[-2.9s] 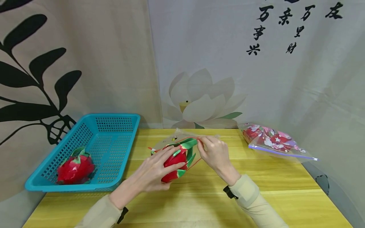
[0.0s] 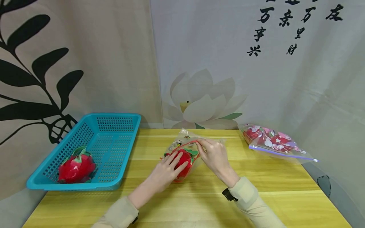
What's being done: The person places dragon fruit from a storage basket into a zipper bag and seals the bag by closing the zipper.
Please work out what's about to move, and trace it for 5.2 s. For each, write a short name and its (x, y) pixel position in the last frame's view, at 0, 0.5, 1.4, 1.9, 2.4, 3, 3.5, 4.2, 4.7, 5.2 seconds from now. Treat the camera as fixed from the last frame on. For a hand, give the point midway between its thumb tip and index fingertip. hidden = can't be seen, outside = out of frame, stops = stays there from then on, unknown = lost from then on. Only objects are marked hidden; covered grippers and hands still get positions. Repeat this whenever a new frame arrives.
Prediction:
red dragon fruit: (181, 163) (182, 165) (183, 164) (183, 164) (184, 163) (186, 163) (184, 160) (183, 158) stops
left hand: (179, 169) (181, 173) (180, 168) (181, 172) (182, 171) (186, 173) (181, 165) (180, 163) (180, 162) (177, 159)
right hand: (193, 142) (193, 143) (197, 144) (195, 144) (194, 143) (195, 143) (194, 143) (200, 145) (200, 144) (201, 142)

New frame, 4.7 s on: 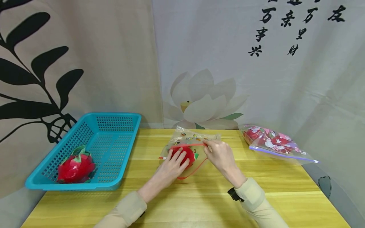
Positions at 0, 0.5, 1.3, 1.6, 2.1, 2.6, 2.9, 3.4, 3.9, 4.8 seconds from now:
red dragon fruit: (183, 157) (183, 156) (186, 158) (187, 155) (183, 153) (184, 150) (183, 146) (180, 151) (178, 153) (188, 158)
clear zipper bag with red seal: (188, 150) (188, 150) (188, 152) (188, 150) (186, 150) (187, 148) (187, 142) (185, 145) (184, 148) (187, 157)
left hand: (180, 163) (178, 159) (163, 158) (161, 155) (156, 149) (155, 147) (155, 140) (153, 145) (156, 147) (157, 145)
right hand: (201, 144) (202, 143) (204, 142) (205, 139) (205, 133) (206, 128) (207, 119) (204, 122) (198, 125) (197, 136)

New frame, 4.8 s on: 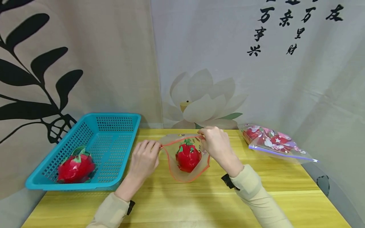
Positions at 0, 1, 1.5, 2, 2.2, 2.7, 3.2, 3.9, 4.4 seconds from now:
red dragon fruit: (76, 168) (76, 168) (78, 170) (78, 170) (78, 169) (81, 166) (87, 161) (111, 148) (129, 161)
left hand: (156, 145) (129, 147) (94, 152) unknown
right hand: (196, 136) (188, 134) (187, 135) (187, 135) (187, 135) (188, 136) (188, 136) (188, 136) (192, 138)

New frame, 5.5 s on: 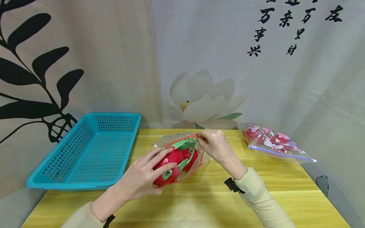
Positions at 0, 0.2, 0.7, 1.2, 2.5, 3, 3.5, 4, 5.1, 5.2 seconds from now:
red dragon fruit: (168, 166) (170, 165) (170, 165) (173, 160) (172, 155) (171, 152) (173, 153) (175, 153) (178, 145) (179, 145)
left hand: (167, 176) (169, 172) (170, 173) (173, 168) (176, 159) (174, 157) (177, 155) (177, 160) (180, 147) (181, 146)
right hand: (193, 137) (193, 138) (198, 143) (197, 142) (195, 141) (192, 142) (193, 141) stops

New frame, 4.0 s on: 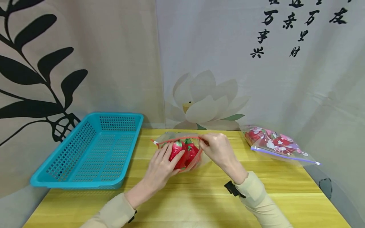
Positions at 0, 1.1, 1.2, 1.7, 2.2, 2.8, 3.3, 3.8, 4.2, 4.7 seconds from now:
red dragon fruit: (177, 154) (181, 146) (181, 146) (181, 145) (181, 145) (181, 151) (181, 152) (182, 153) (182, 149) (182, 147)
clear zipper bag with red seal: (184, 151) (186, 151) (186, 151) (187, 151) (187, 150) (191, 153) stops
left hand: (179, 160) (183, 148) (183, 147) (180, 149) (177, 148) (174, 152) (182, 162) (178, 163) (179, 155) (177, 149)
right hand: (196, 140) (197, 140) (197, 140) (196, 140) (197, 138) (204, 134) (203, 134) (203, 135) stops

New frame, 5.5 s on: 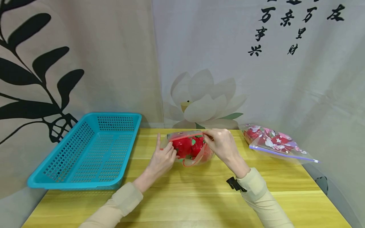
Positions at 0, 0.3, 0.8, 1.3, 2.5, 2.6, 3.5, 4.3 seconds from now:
red dragon fruit: (199, 149) (199, 149) (199, 149) (199, 149) (199, 149) (199, 149) (202, 150) (209, 147)
red dragon fruit: (181, 146) (181, 147) (178, 148) (178, 149) (182, 156) (182, 157) (184, 156) (188, 146)
left hand: (172, 152) (175, 154) (182, 159) (181, 158) (177, 163) (173, 160) (165, 153) (166, 140)
right hand: (199, 134) (199, 133) (197, 133) (197, 134) (200, 132) (201, 132) (206, 143) (221, 136)

